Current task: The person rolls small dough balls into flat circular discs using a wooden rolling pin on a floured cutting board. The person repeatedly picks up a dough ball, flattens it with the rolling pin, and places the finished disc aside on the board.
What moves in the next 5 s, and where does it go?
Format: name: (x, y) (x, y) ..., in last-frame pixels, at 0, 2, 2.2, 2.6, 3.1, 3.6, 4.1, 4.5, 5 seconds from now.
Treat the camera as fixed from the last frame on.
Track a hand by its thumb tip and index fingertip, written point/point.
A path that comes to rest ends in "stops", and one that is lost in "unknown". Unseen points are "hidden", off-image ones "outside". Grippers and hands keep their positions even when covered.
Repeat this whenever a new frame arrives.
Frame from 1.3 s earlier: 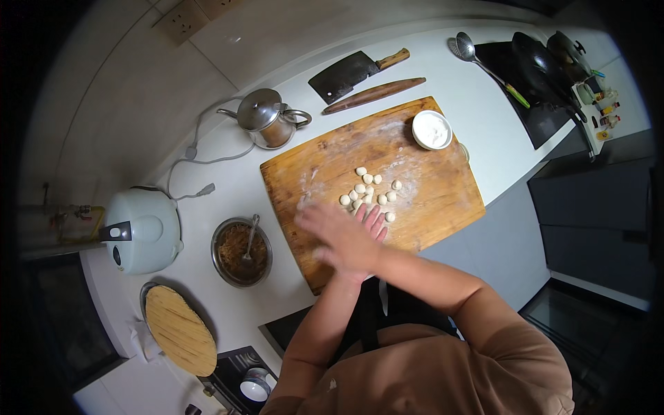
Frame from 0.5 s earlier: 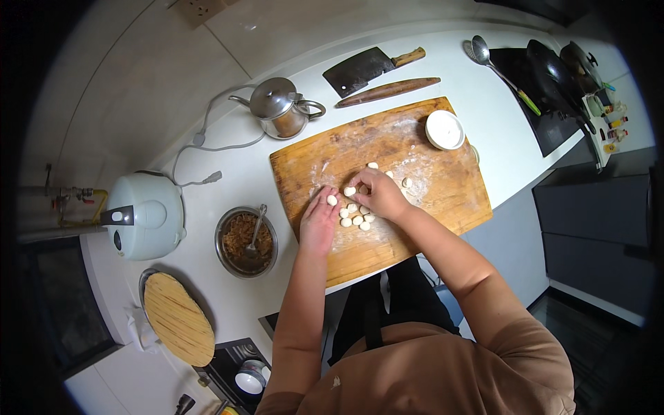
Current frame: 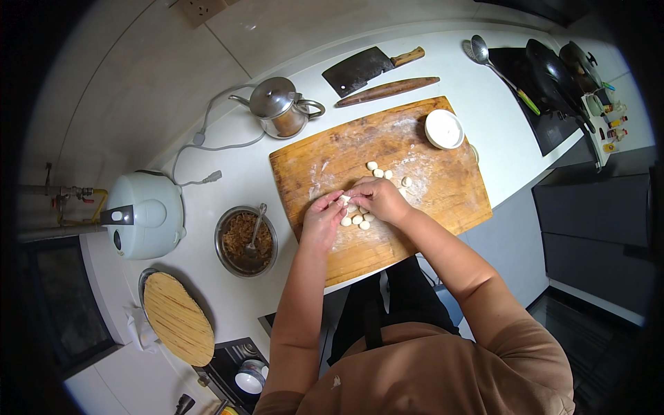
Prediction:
small dough ball: (343, 199) (342, 192) (333, 188) (332, 180) (334, 178) (337, 182) (337, 184) stops
left hand: (339, 200)/(339, 191) (332, 192)/(337, 185) (331, 190)/(330, 182) (331, 186)/(329, 175) (337, 184)/(333, 178) (338, 186)/(339, 174) (338, 187)/(338, 181) (336, 191)/(335, 184) (348, 192)/(348, 180)
right hand: (352, 202)/(349, 196) (400, 185)/(401, 183) (396, 187)/(398, 188) (399, 188)/(401, 186) (406, 181)/(405, 184) (408, 180)/(406, 177) (405, 179)/(403, 177) (395, 175)/(396, 171) (411, 180)/(410, 174)

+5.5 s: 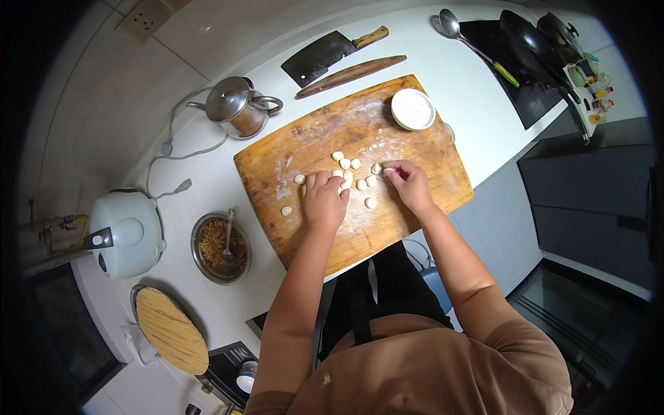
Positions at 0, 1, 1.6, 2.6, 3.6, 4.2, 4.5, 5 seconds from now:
small dough ball: hidden hidden hidden (327, 183) (326, 223) hidden hidden hidden
left hand: (346, 191)/(341, 183) (303, 224)/(303, 220) (309, 231)/(307, 223) (311, 222)/(312, 209) (323, 223)/(324, 209) (303, 218)/(321, 189) (290, 215)/(310, 181) unknown
right hand: (386, 171)/(386, 167) (387, 183)/(387, 182) (383, 185)/(381, 181) (334, 182)/(332, 179) (337, 241)/(325, 227) (301, 252)/(291, 203) (292, 266)/(283, 210) (295, 249)/(293, 185)

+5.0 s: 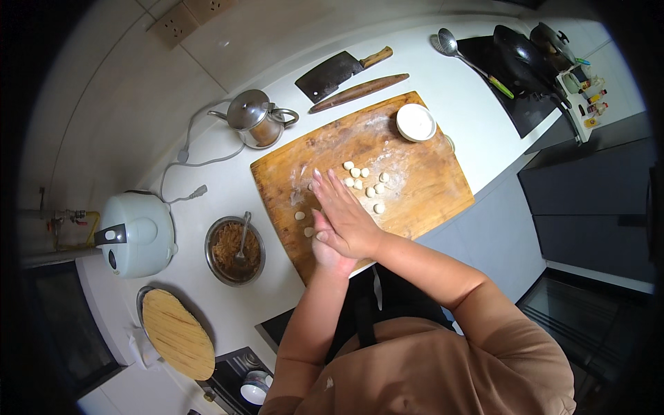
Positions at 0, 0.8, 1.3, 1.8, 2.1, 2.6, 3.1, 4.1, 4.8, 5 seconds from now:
wooden rolling pin: (359, 91) (359, 91) (359, 91) (359, 91) (359, 91) (359, 91) (359, 91) (355, 95) (377, 165) (382, 159)
small dough ball: (384, 177) (382, 177) (381, 177) hidden hidden hidden (347, 197) hidden hidden hidden
right hand: (311, 246)/(309, 189) (350, 169)/(349, 139) (380, 182)/(378, 175) (331, 242)/(321, 198) (335, 213)/(335, 167) (330, 246)/(327, 200) (371, 159)/(374, 131) (371, 95)/(364, 86) (387, 177)/(385, 154) (383, 183)/(380, 160)

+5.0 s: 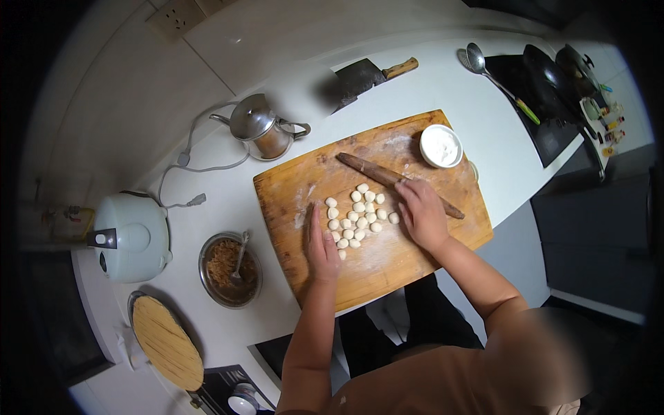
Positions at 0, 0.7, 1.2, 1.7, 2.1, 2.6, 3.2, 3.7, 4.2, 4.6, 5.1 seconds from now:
round dough piece: hidden hidden hidden hidden (410, 270) (417, 281) (426, 294) (416, 307) stops
round dough piece: hidden (346, 256) (346, 256) (346, 256) (346, 256) (346, 256) (345, 254) (351, 258) (351, 243) (352, 231) (352, 215)
left hand: (335, 231)/(323, 205) (325, 212)/(321, 183) (319, 217)/(318, 192) (310, 207)/(307, 187) (320, 201)/(321, 181) (293, 196)/(294, 176) (341, 248)/(334, 231) (349, 262)/(345, 251) (361, 256)/(343, 230) (371, 251)/(360, 219) (338, 251)/(320, 221)
right hand: (398, 211)/(398, 187) (368, 209)/(356, 187) (376, 193)/(362, 177) (386, 208)/(376, 195) (401, 228)/(397, 218) (347, 238)/(338, 200) (406, 235)/(398, 220) (390, 227)/(381, 218) (381, 240)/(370, 210) (369, 251)/(353, 212) (404, 225)/(387, 204)

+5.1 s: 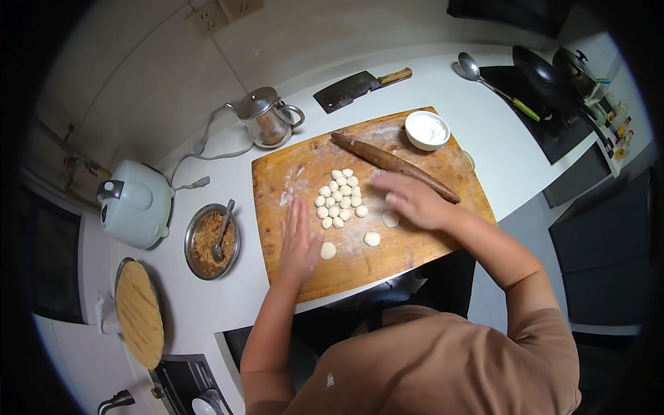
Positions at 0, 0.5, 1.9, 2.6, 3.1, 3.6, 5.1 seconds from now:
wooden rolling pin: (395, 165) (395, 165) (392, 205) (421, 222) (395, 162) (376, 155) (358, 223)
left hand: (322, 235)/(307, 202) (348, 218)/(345, 187) (337, 261)/(336, 226) (353, 255)/(347, 218) (385, 236)/(382, 200) (393, 233)/(399, 198) (328, 246)/(314, 211)
right hand: (389, 201)/(374, 185) (357, 206)/(351, 198) (430, 226)/(419, 197) (460, 236)/(448, 213) (430, 196)/(426, 166) (415, 189)/(409, 156) (372, 227)/(366, 187)

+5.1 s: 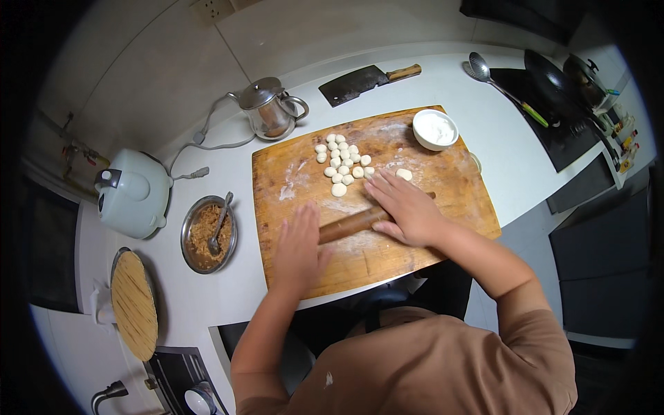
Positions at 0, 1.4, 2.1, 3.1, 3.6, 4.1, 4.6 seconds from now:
wooden rolling pin: (358, 222) (375, 238) (424, 173) (424, 167) stops
round dough piece: hidden (354, 220) (325, 194) (303, 189) (303, 191) (299, 192) (292, 195)
round dough piece: (339, 190) (339, 190) (339, 190) (339, 190) (339, 190) (339, 195) (326, 207)
left hand: (327, 245)/(313, 208) (343, 213)/(343, 216) (313, 195)/(317, 189) (294, 186)/(293, 178) (293, 185)/(293, 177) (286, 185)/(288, 177) (278, 187)/(283, 178)
right hand: (373, 227)/(368, 186) (395, 234)/(384, 224) (440, 201)/(446, 176) (412, 119)/(411, 115) (342, 132)/(339, 132) (329, 183)/(324, 151) (311, 199)/(302, 168)

